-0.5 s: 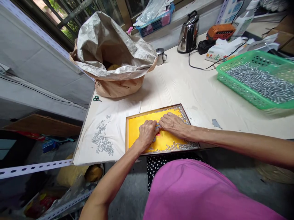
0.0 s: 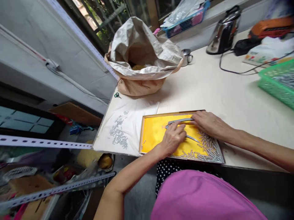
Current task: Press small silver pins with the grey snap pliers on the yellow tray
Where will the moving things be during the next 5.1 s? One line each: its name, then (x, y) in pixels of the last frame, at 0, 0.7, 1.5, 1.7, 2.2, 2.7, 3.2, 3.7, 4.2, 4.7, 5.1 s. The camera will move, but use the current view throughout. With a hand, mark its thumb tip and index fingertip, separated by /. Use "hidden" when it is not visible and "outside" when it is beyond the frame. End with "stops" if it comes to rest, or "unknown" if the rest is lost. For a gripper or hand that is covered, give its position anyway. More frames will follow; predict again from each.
grey snap pliers: (182, 128) (185, 138) (180, 137) (180, 136) (179, 136) (177, 138) (178, 141) (177, 140) (178, 133) (179, 130) (179, 129)
small silver pin: hidden hidden (161, 132) (168, 137) (169, 139) (168, 144) (168, 146) (167, 146) hidden hidden hidden
left hand: (186, 135)/(184, 135) (120, 128)/(120, 129) (159, 131)/(159, 132) (168, 137)/(169, 138) (169, 139)/(169, 141) (167, 143)/(167, 147) (166, 144)/(166, 147) (166, 144)/(165, 148) (180, 135)/(178, 123) (181, 133)/(181, 126) (183, 137)/(181, 133)
right hand: (191, 121)/(193, 121) (201, 124)/(204, 125) (193, 121)/(198, 122) (193, 120)/(197, 122) (191, 119)/(195, 122) (185, 120)/(182, 120) (186, 149)/(178, 125) (186, 143)/(180, 126) (182, 130)/(177, 123) (180, 133)/(183, 123) (190, 117)/(193, 119)

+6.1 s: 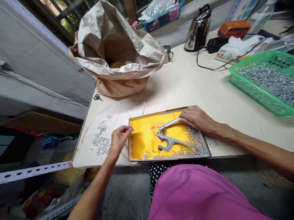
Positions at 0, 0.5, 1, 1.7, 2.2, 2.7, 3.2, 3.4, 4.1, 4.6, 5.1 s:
grey snap pliers: (170, 139) (167, 140) (166, 142) (166, 143) (165, 134) (167, 130) (170, 135) (177, 140) (173, 138) (172, 138) (171, 138)
small silver pin: (132, 128) (157, 145) (158, 149) (158, 149) hidden hidden hidden hidden hidden hidden hidden
small silver pin: hidden hidden hidden hidden hidden hidden hidden hidden (115, 125) (162, 141) (160, 144)
left hand: (131, 129)/(131, 129) (158, 144)/(157, 146) (158, 148)/(156, 151) (157, 148)/(155, 149) (165, 135)/(163, 125) (168, 134)/(168, 129) (146, 132)/(148, 129) (109, 131)/(111, 131) (115, 125)/(116, 124) (164, 140)/(160, 142) (159, 144)/(160, 146)
right hand: (180, 120)/(181, 121) (173, 121)/(174, 121) (170, 125)/(170, 123) (174, 144)/(167, 127) (167, 132)/(166, 126) (169, 131)/(172, 123) (183, 118)/(185, 119) (188, 123)/(189, 123) (186, 122)/(187, 122) (182, 120)/(183, 120) (179, 120)/(180, 120)

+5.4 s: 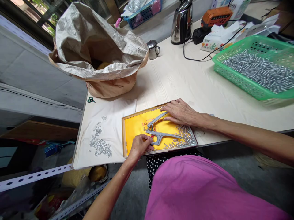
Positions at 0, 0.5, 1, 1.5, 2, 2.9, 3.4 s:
left hand: (151, 139)/(152, 141) (152, 140)/(152, 142) (153, 140)/(152, 142) (153, 141)/(152, 143) (153, 140)/(152, 142) (159, 133)/(155, 125) (162, 136)/(162, 132)
right hand: (164, 119)/(162, 111) (166, 140)/(161, 116) (166, 138)/(162, 118) (165, 138)/(162, 118) (167, 142)/(163, 120) (161, 129)/(160, 127) (161, 126)/(165, 121)

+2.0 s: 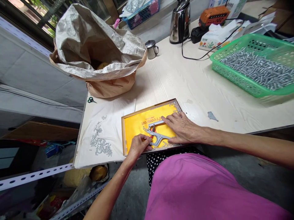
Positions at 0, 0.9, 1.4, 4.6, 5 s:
grey snap pliers: (159, 135) (157, 129) (159, 127) (153, 133) (153, 132)
small silver pin: hidden hidden hidden (137, 139) (146, 136)
left hand: (153, 138)/(151, 141) (158, 131)/(155, 123) (161, 134)/(161, 130) (137, 138)/(137, 137) (146, 136)/(146, 137)
right hand: (166, 139)/(162, 119) (160, 127)/(159, 125) (160, 124)/(164, 119) (161, 115)/(161, 115) (159, 115)/(160, 115)

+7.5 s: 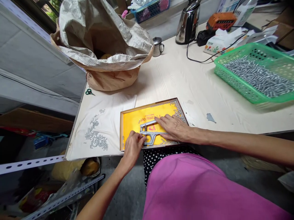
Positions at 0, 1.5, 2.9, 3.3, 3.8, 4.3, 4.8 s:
grey snap pliers: (153, 133) (161, 121) (163, 129) (163, 128) (155, 132) (154, 132) (158, 119)
small silver pin: hidden hidden hidden hidden hidden (106, 136) (143, 122)
left hand: (146, 137)/(143, 139) (160, 129)/(160, 125) (141, 129)/(142, 129) (133, 125)/(135, 121) (102, 141)/(105, 140) (105, 136)/(105, 137) (142, 123)/(142, 122)
right hand: (160, 133)/(155, 120) (172, 106)/(175, 106) (175, 112)/(178, 113) (178, 112)/(179, 112) (167, 114)/(168, 114) (165, 113)/(169, 114) (176, 102)/(178, 103)

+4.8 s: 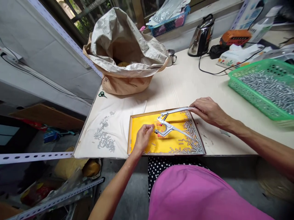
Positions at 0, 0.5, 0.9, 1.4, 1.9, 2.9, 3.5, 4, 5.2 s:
grey snap pliers: (169, 125) (167, 124) (165, 130) (162, 131) (160, 132) (160, 136) (159, 135) (162, 129) (170, 127)
small silver pin: (153, 127) (153, 131) (152, 130) (152, 135) (151, 137) (151, 140) hidden hidden hidden
left hand: (151, 127)/(152, 127) (152, 131)/(150, 132) (153, 129)/(152, 131) (151, 135)/(151, 136) (151, 137)/(152, 140) (151, 139)/(151, 144) (159, 139)/(155, 125) (161, 132)/(160, 123) (132, 122)/(133, 124)
right hand: (189, 110)/(190, 111) (186, 109)/(186, 111) (178, 114)/(180, 115) (171, 115)/(173, 115) (169, 115)/(169, 115) (171, 148)/(165, 124) (166, 135)/(160, 124) (169, 124)/(165, 124) (183, 126)/(184, 127)

